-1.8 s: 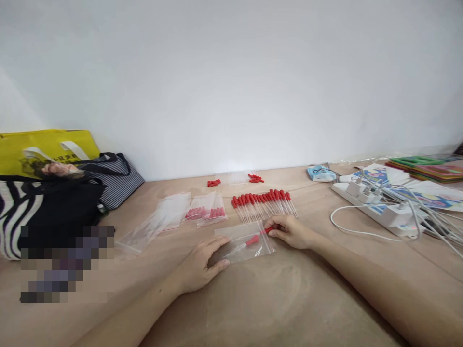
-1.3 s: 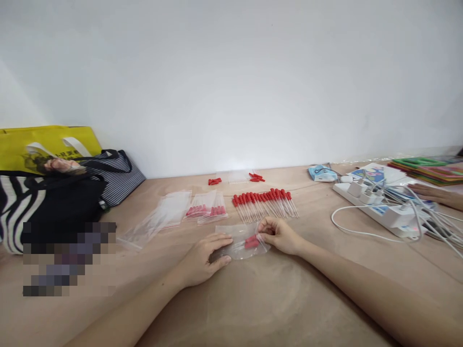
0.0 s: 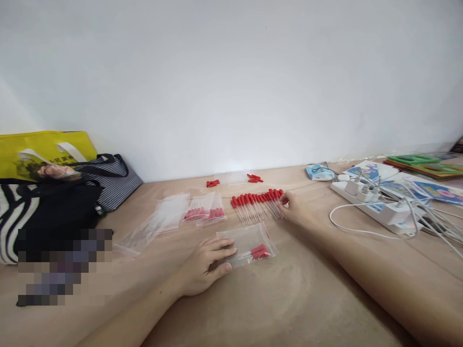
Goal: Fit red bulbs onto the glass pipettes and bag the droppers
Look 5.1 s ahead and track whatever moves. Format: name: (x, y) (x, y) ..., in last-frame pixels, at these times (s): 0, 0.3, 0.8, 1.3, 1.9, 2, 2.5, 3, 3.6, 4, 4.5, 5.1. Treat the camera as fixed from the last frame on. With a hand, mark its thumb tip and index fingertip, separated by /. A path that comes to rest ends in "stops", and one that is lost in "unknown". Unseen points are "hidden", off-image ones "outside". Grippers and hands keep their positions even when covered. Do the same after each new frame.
glass dropper with red bulb: hidden (280, 204) (280, 215) (268, 226) (252, 241) (249, 243) (248, 248) (248, 248) (248, 248) hidden hidden hidden
glass dropper with red bulb: hidden hidden hidden hidden hidden hidden hidden (277, 201) (283, 215) (260, 232) (252, 238) (244, 244)
right hand: (279, 205)/(279, 205) (276, 200)/(279, 196) (278, 203)/(283, 188) (273, 218)/(275, 216) (264, 235)/(264, 223) (260, 238)/(264, 227) (272, 209)/(272, 210) (268, 191)/(270, 194) (295, 194)/(296, 202) (272, 218)/(275, 221) (263, 234)/(263, 234) (261, 233)/(262, 238)

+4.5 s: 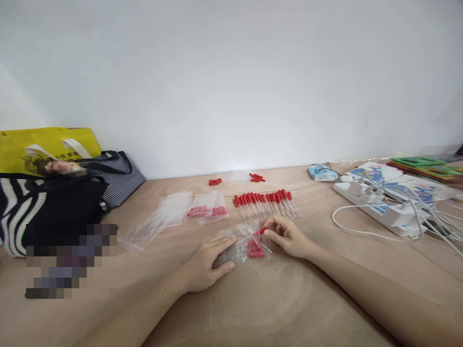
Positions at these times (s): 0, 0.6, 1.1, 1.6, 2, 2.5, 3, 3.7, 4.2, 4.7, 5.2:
glass dropper with red bulb: (254, 236) (246, 242) (249, 244) (249, 244) (249, 244) (249, 244) (249, 244) (249, 244) (249, 244) hidden hidden
glass dropper with red bulb: hidden hidden hidden hidden hidden (271, 208) (268, 208) (283, 216) (283, 218) (265, 228) (253, 234)
left hand: (232, 265)/(238, 241) (227, 256)/(237, 240) (229, 260)/(238, 244) stops
right hand: (265, 232)/(265, 232) (263, 231)/(264, 236) (265, 236)/(272, 239) (270, 202)/(276, 203) (278, 200)/(279, 205) (265, 205)/(272, 206) (266, 206)/(269, 206) (282, 212)/(289, 197) (285, 210)/(287, 208) (272, 221)/(272, 223) (260, 234)/(254, 234)

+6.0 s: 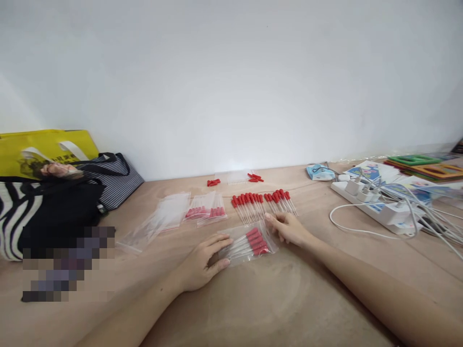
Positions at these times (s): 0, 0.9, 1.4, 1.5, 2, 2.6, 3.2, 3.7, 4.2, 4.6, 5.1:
clear zip bag: (246, 243) (234, 242) (233, 239) (232, 246) (211, 203) (210, 207) stops
clear zip bag: (140, 233) (140, 233) (140, 233) (140, 233) (140, 233) (141, 229) (242, 269) (238, 277) (235, 262) (231, 258) (241, 249)
left hand: (227, 260)/(234, 241) (220, 246)/(224, 230) (232, 237)/(220, 221) (236, 245)/(230, 233) (215, 202)/(210, 190) (164, 224)/(155, 218) (214, 263)/(234, 272) (235, 255)/(241, 242) (233, 262)/(239, 241) (213, 237)/(217, 226) (242, 267)/(242, 240)
right hand: (264, 217)/(271, 230) (244, 232)/(249, 235) (248, 240)/(251, 239) (247, 252)/(252, 250) (258, 242)/(261, 244) (258, 242)/(260, 245) (258, 228)/(261, 234) (251, 253)/(248, 241) (253, 251)/(255, 247) (253, 251)/(254, 242) (252, 265)/(254, 254)

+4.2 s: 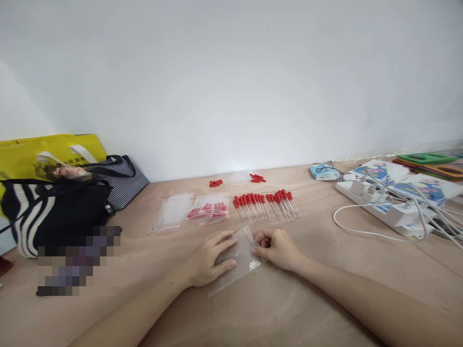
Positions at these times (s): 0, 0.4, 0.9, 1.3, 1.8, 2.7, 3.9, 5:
clear zip bag: (234, 262) (230, 258) (240, 250) (229, 262) (241, 247) hidden (240, 244) (244, 241)
glass dropper with red bulb: hidden hidden hidden hidden hidden (287, 205) (245, 243) (247, 242)
left hand: (234, 263)/(240, 241) (214, 237)/(219, 226) (242, 268)/(243, 241) (227, 255)/(228, 236) (236, 264)/(246, 237) unknown
right hand: (254, 252)/(256, 248) (254, 251)/(255, 243) (253, 266)/(255, 255) (268, 282)/(247, 259) (268, 284)/(255, 270) (282, 197)/(286, 204) (258, 245)/(258, 241) (281, 199)/(281, 198)

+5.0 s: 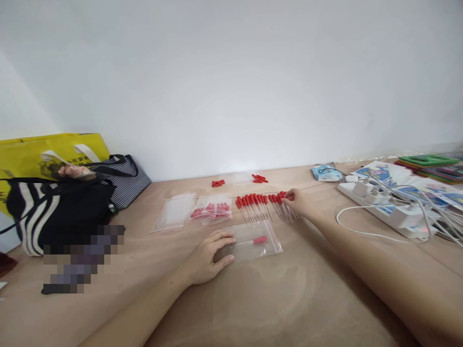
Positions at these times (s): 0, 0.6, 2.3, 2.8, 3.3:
glass dropper with red bulb: (289, 204) (288, 203) (252, 246) stops
right hand: (284, 200)/(284, 199) (283, 193)/(282, 194) (283, 208)/(283, 210) (285, 199)/(291, 199) (293, 197)/(294, 194)

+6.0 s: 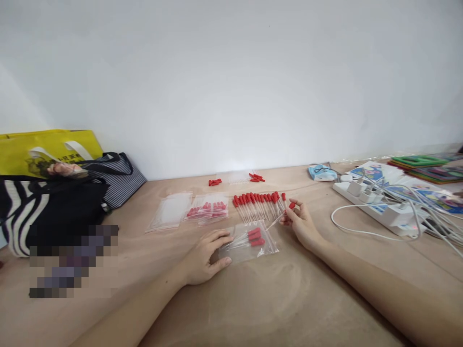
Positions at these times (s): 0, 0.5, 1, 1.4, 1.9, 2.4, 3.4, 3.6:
glass dropper with red bulb: (282, 215) (284, 214) (256, 228) (248, 235) (248, 236) (248, 236) (248, 236) hidden
glass dropper with red bulb: (284, 201) (284, 201) (284, 201) (284, 201) (284, 201) (279, 207) (264, 221) (257, 227)
left hand: (228, 260)/(235, 241) (228, 260)/(235, 240) (228, 260)/(233, 233) (228, 259)/(234, 233) (228, 260)/(235, 237) (228, 260)/(235, 240) (227, 260)/(232, 231) (228, 260)/(232, 232)
right hand: (284, 208)/(289, 202) (286, 208)/(294, 204) (266, 217)/(269, 218) (257, 224)/(258, 226) (281, 201)/(284, 200) unknown

